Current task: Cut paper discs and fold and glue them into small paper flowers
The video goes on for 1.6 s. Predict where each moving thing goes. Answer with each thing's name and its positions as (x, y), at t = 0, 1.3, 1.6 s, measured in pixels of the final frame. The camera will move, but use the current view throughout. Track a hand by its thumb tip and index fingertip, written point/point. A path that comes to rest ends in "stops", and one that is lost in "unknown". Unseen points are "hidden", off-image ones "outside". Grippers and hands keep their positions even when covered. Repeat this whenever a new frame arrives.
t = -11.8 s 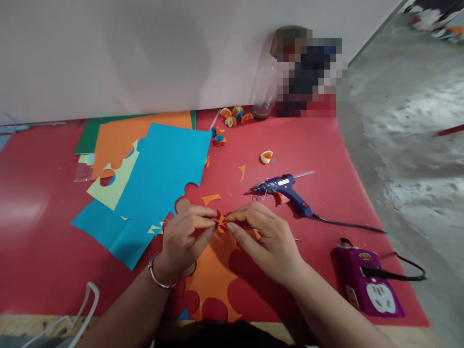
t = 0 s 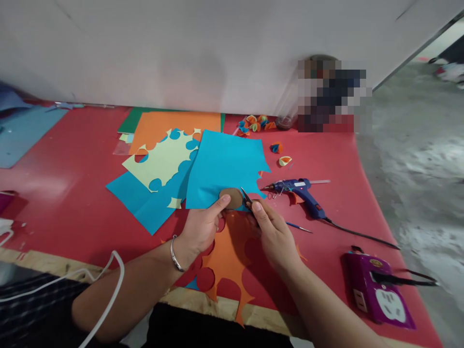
left hand: (230, 194)/(221, 200) (236, 193)/(209, 212) (233, 194)/(198, 210)

